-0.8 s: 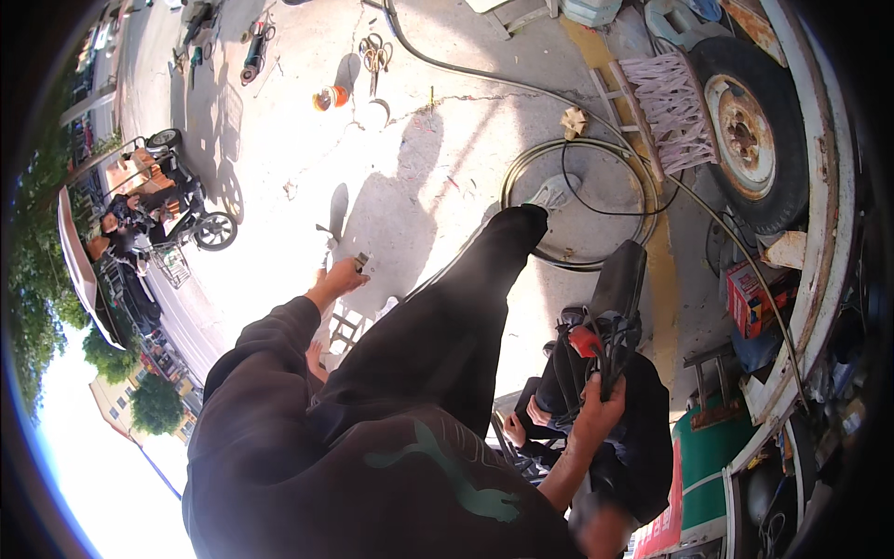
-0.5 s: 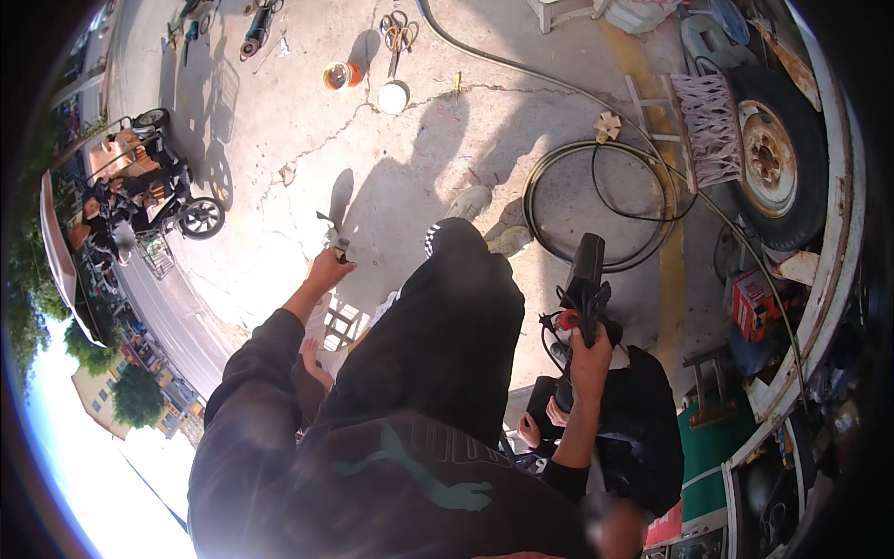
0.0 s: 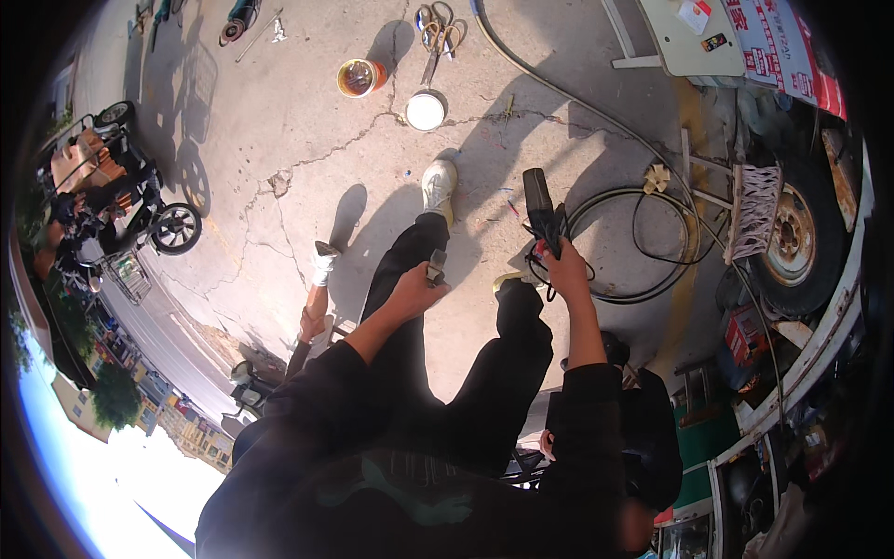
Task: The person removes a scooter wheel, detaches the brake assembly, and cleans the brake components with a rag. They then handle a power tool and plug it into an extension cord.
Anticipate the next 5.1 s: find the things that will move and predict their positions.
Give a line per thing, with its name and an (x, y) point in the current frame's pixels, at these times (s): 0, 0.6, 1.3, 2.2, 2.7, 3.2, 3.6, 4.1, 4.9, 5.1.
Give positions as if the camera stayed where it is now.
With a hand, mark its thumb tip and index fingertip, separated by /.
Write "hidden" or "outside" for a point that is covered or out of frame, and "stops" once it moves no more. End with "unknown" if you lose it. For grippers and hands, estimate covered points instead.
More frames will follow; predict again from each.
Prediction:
metal brake shoe ring: (436, 267) (429, 152) (467, 77) stops
red corded rotary tool: (542, 249) (540, 122) (555, 130) (573, 104) (567, 93) (515, 6) (512, 0) stops
black power adapter box: (538, 203) (518, 104) (506, 142) (507, 121) stops
black power plug with cord: hidden hidden hidden hidden (563, 60) (625, 88) (610, 109) (653, 160) (591, 180) (624, 181)
yellow extension cord socket: (657, 179) (657, 179) (657, 179) (657, 179) (657, 179) (657, 179) (657, 179) (657, 179) (602, 145) (611, 154)
left hand: (446, 286)/(435, 275) (439, 171)/(434, 161) (464, 97)/(473, 84) (560, 70)/(555, 56) outside outside (524, 48)/(524, 37) (565, 121)/(568, 112) (606, 111)/(611, 132) (619, 121)/(619, 142)
right hand: (545, 250)/(550, 242) (527, 162)/(524, 148) (547, 193)/(558, 184) (591, 142)/(601, 135) (602, 96)/(601, 95) (613, 184)/(607, 187) (617, 173)/(631, 164) (644, 164)/(648, 166) (592, 182)/(597, 177) (618, 184)/(624, 180)

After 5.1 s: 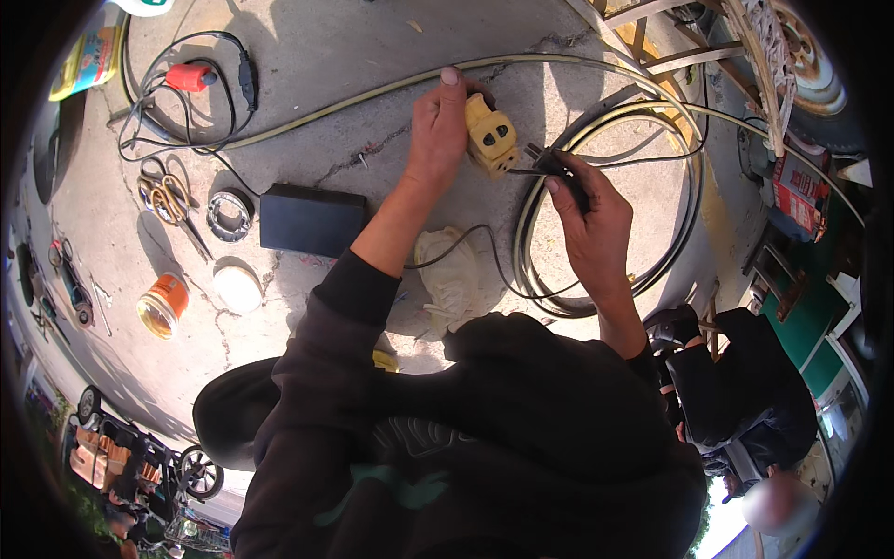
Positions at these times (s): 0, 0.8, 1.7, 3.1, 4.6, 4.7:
metal brake shoe ring: (230, 214) (230, 214) (230, 214) (230, 214) (202, 456) (200, 454)
red corded rotary tool: (189, 78) (189, 78) (201, 77) hidden (154, 407) (156, 417)
black power plug with cord: (550, 164) (555, 188) (566, 135) hidden hidden hidden
yellow extension cord socket: (490, 134) (538, 167) (590, 112) hidden hidden hidden
left hand: (446, 65)/(488, 100) (529, 131)/(515, 142) (153, 90)/(151, 104) (238, 285)/(232, 293) (234, 484)/(200, 449) (236, 486)/(203, 451)
right hand: (546, 181)/(550, 160) (544, 194)/(547, 182) (551, 144)/(551, 120) unknown

